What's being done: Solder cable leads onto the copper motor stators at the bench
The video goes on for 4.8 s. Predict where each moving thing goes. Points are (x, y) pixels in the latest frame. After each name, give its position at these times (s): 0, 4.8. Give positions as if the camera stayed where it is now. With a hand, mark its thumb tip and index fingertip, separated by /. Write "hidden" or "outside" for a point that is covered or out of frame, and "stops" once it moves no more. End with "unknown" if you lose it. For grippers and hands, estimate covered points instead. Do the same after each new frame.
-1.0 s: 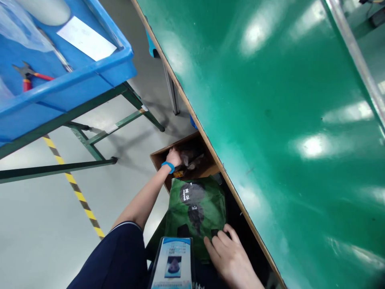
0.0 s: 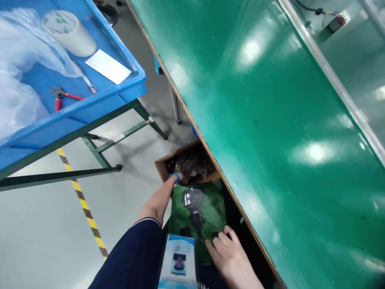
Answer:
left hand: (193, 171)/(189, 172) (196, 145)/(206, 143)

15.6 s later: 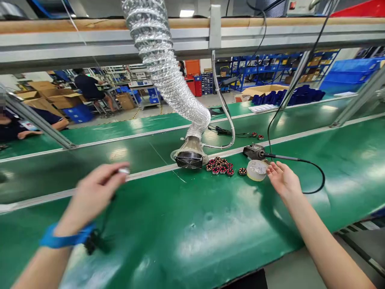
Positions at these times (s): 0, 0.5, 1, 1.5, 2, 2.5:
black power cable: hidden (97, 246) (98, 243) (101, 241) stops
right hand: (273, 164)/(274, 161) (185, 214)/(182, 203) (179, 214)/(174, 204) (176, 212)/(174, 214) (179, 208)/(177, 211) (180, 205)/(179, 211)

